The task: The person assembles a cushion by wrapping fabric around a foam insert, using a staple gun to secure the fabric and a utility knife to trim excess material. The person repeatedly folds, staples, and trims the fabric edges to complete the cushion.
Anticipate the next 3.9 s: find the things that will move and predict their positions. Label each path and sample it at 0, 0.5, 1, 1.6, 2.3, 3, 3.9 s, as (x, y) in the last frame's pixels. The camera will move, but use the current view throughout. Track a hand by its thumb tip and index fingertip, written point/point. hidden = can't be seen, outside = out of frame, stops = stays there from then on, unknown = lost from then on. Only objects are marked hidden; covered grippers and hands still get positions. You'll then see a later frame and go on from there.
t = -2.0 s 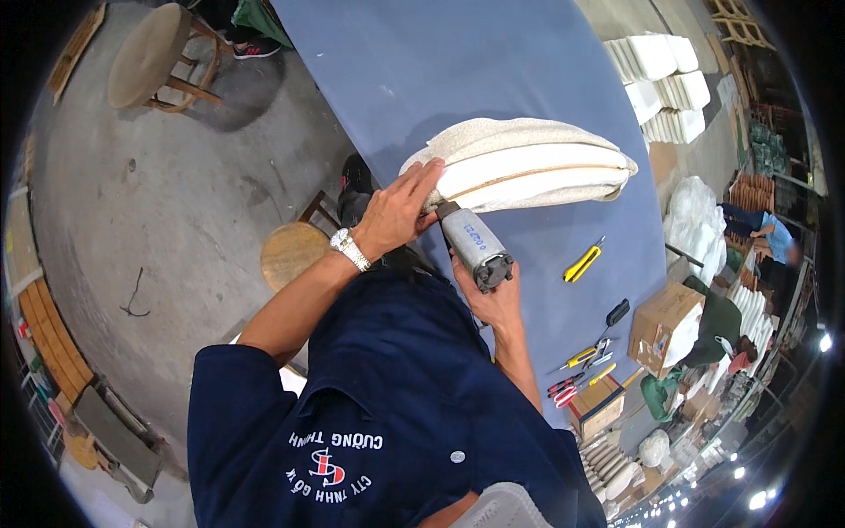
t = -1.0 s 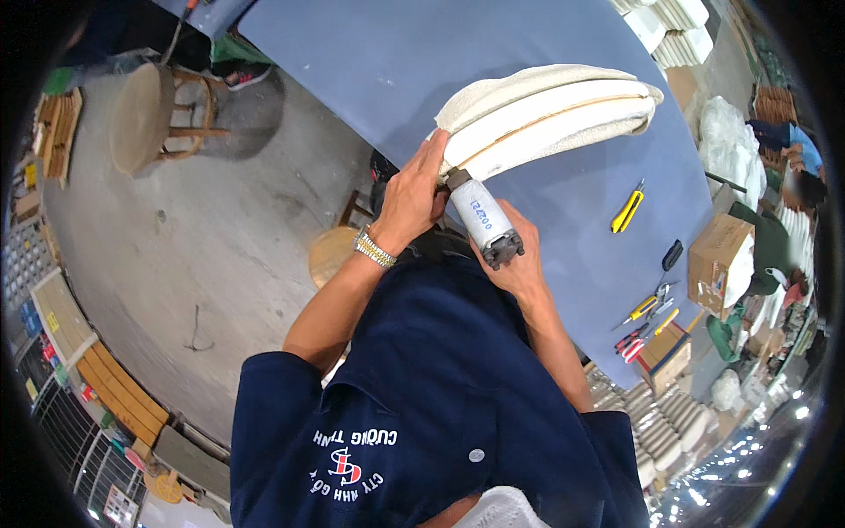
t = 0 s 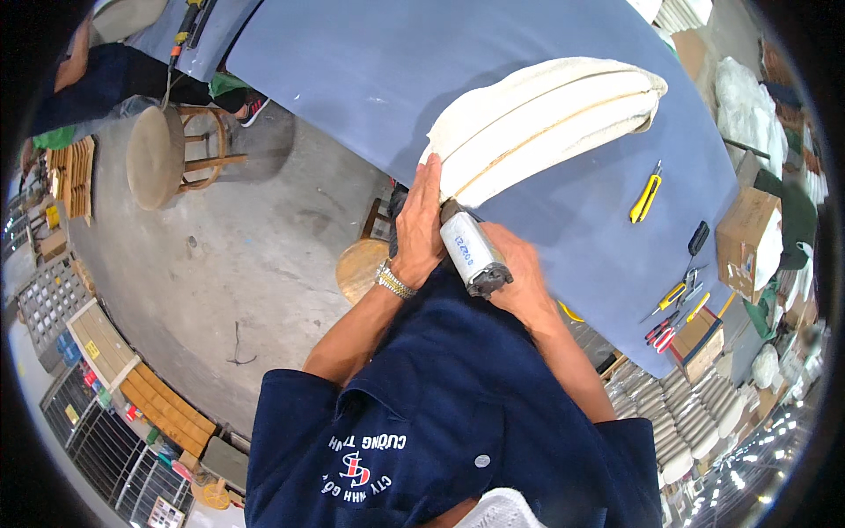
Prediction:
cream fabric-covered cushion: (541, 123) (542, 117) (490, 124) (559, 83) (524, 137) (530, 144) (526, 155)
silver pneumatic staple gun: (473, 251) (585, 222) (588, 234) stops
yellow utility knife: (647, 195) (647, 195) (647, 195) (647, 195) (647, 195) (665, 151) (594, 103)
left hand: (454, 210)/(436, 154) (455, 193)/(437, 141) (387, 103)/(467, 48) (551, 108)/(542, 80) (533, 91)/(499, 54) (572, 42)/(564, 30) (571, 32)/(565, 33)
right hand: (470, 270)/(471, 228) (576, 237)/(592, 212) (632, 133)/(643, 99) (597, 114)/(579, 79) (603, 157)/(610, 148) (662, 128)/(650, 128) (584, 59)/(585, 72)

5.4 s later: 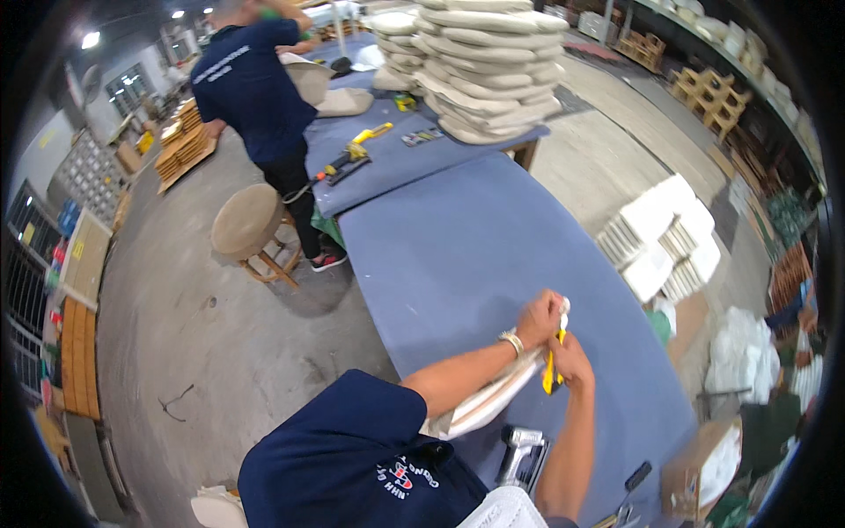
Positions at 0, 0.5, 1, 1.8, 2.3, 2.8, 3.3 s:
cream fabric-covered cushion: (499, 389) (507, 376) (500, 370) (555, 321) (504, 361) (515, 367) (500, 357)
yellow utility knife: (553, 363) (565, 426) stops
round bare wooden stool: hidden hidden hidden hidden hidden (322, 424) (340, 430)
left hand: (557, 304)/(555, 303) (543, 319)/(544, 322) (547, 301)/(546, 293) (553, 298)/(558, 260) (429, 341)/(436, 312) (351, 364)/(360, 369) (383, 378)/(386, 380)
right hand: (548, 335)/(548, 343) (575, 385)/(585, 373) (568, 364)/(566, 362) (617, 511)/(625, 505) (582, 307)/(561, 308) (619, 333)/(604, 314) (597, 291)/(580, 291)

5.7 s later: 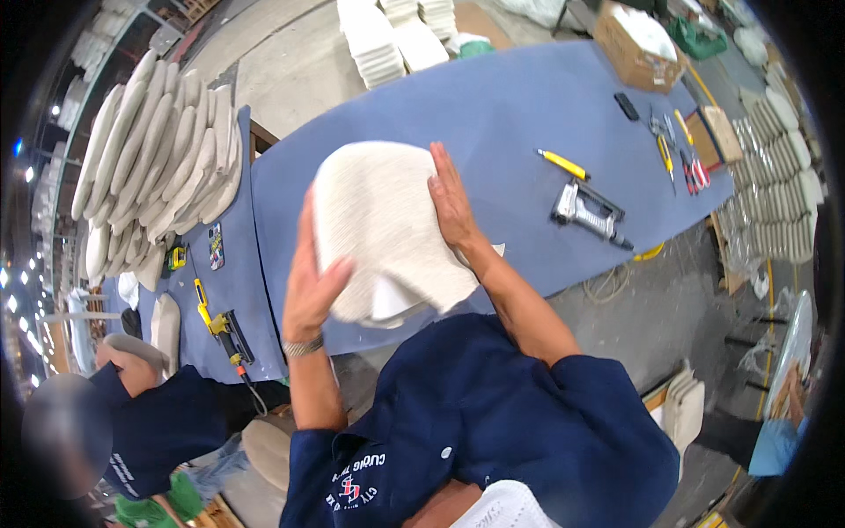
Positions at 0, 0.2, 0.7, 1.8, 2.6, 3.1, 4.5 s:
cream fabric-covered cushion: (389, 231) (366, 290) (388, 282) (416, 258) (386, 226) (359, 220) (370, 244)
left hand: (369, 251)/(325, 181) (299, 356)/(274, 314) (333, 338)/(350, 339) (330, 294)/(334, 290) (316, 277)/(331, 272) (296, 250)/(317, 240) (324, 240)/(313, 212)
right hand: (435, 174)/(436, 142) (442, 220)/(444, 210) (425, 175)/(417, 189) (501, 189)/(501, 174) (394, 272)/(382, 263) (351, 233)/(335, 226) (376, 213)/(368, 188)

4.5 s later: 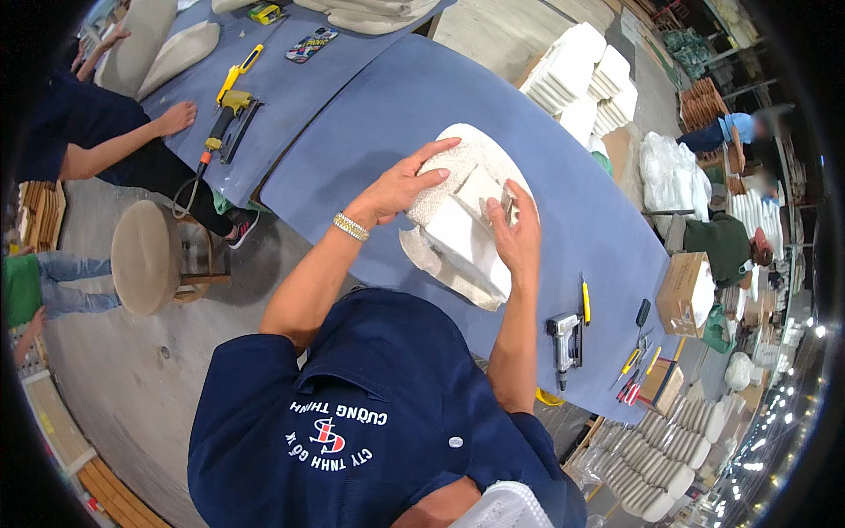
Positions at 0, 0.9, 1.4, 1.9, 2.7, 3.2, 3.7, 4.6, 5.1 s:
cream fabric-covered cushion: (465, 215) (497, 245) (513, 246) (501, 247) (504, 234) (513, 215) (508, 205) (514, 227) (513, 237)
silver pneumatic staple gun: (565, 345) (565, 345) (565, 345) (565, 345) (565, 345) (565, 345) (565, 345) (545, 328) (488, 292)
left hand: (448, 174)/(460, 144) (441, 223)/(436, 197) (437, 243)/(423, 229) (451, 281)/(450, 247) (443, 261)/(454, 225) (438, 233)/(441, 203) (434, 218)/(437, 203) (462, 255)/(452, 221) (451, 271)/(458, 232)
right hand: (491, 203)/(507, 183) (481, 264)/(445, 286) (472, 243)/(463, 270) (476, 253)/(471, 284) (463, 247)/(455, 274) (449, 226)/(438, 247) (436, 220)/(425, 231) (531, 332)/(545, 325) (467, 312)/(477, 300)

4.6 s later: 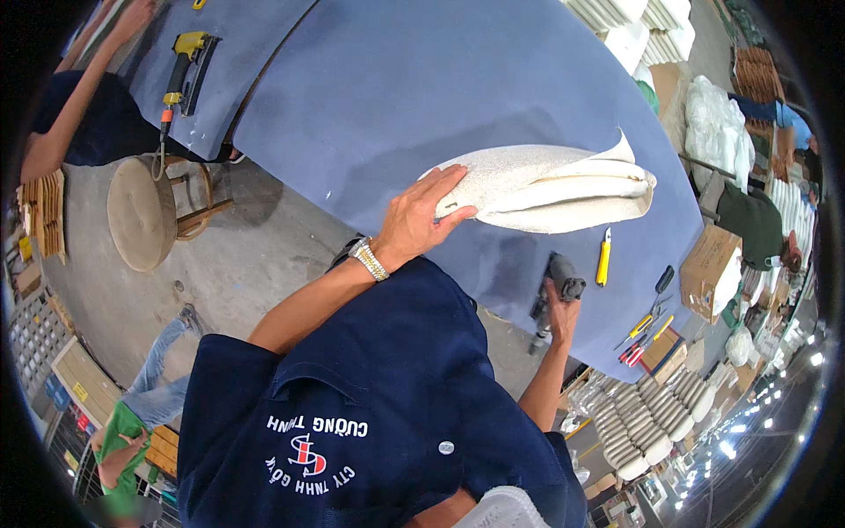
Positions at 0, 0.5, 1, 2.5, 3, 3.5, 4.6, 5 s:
cream fabric-covered cushion: (541, 186) (537, 198) (534, 199) (526, 217) (510, 275) (542, 269) (558, 266) (546, 268)
silver pneumatic staple gun: (560, 288) (494, 273) (485, 281) (570, 308) stops
left hand: (470, 213)/(462, 168) (457, 226)/(468, 183) (453, 236)/(465, 189) (415, 249)/(449, 219) (394, 330)/(414, 285) (526, 290)/(568, 245) (540, 273)/(580, 244) (563, 258)/(576, 216)
right hand: (544, 287)/(561, 279) (468, 284)/(482, 270) (460, 293)/(473, 267) (593, 214)/(601, 219) (580, 265)/(572, 271) (574, 274)/(567, 282) (579, 262)/(567, 268) (574, 260)/(563, 256)

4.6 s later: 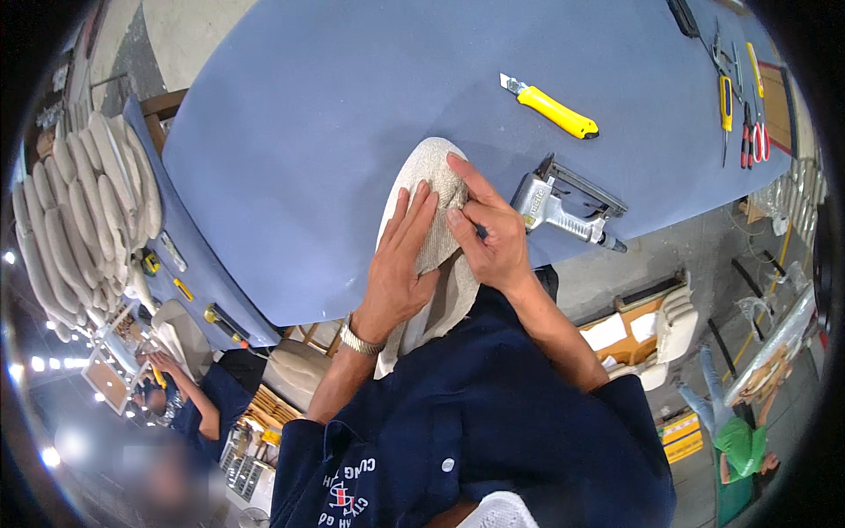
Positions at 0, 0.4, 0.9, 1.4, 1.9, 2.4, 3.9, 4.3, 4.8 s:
silver pneumatic staple gun: (565, 205) (565, 205) (565, 205) (552, 205) (516, 266) (512, 267) (547, 240) (539, 225) (506, 242)
left hand: (434, 264)/(433, 192) (446, 217)/(416, 154) (441, 215)/(411, 160) (451, 215)/(426, 158) (452, 226)/(435, 163) (452, 239)/(441, 166) (468, 220)/(435, 172) (463, 211)/(445, 159) (453, 230)/(421, 176)
right hand: (451, 213)/(460, 222) (454, 208)/(448, 211) (507, 221)/(504, 201) (548, 226)/(537, 168) (510, 278)/(493, 216) (504, 288)/(483, 215) (525, 249)/(514, 200) (524, 243)/(509, 195) (499, 249)/(480, 203)

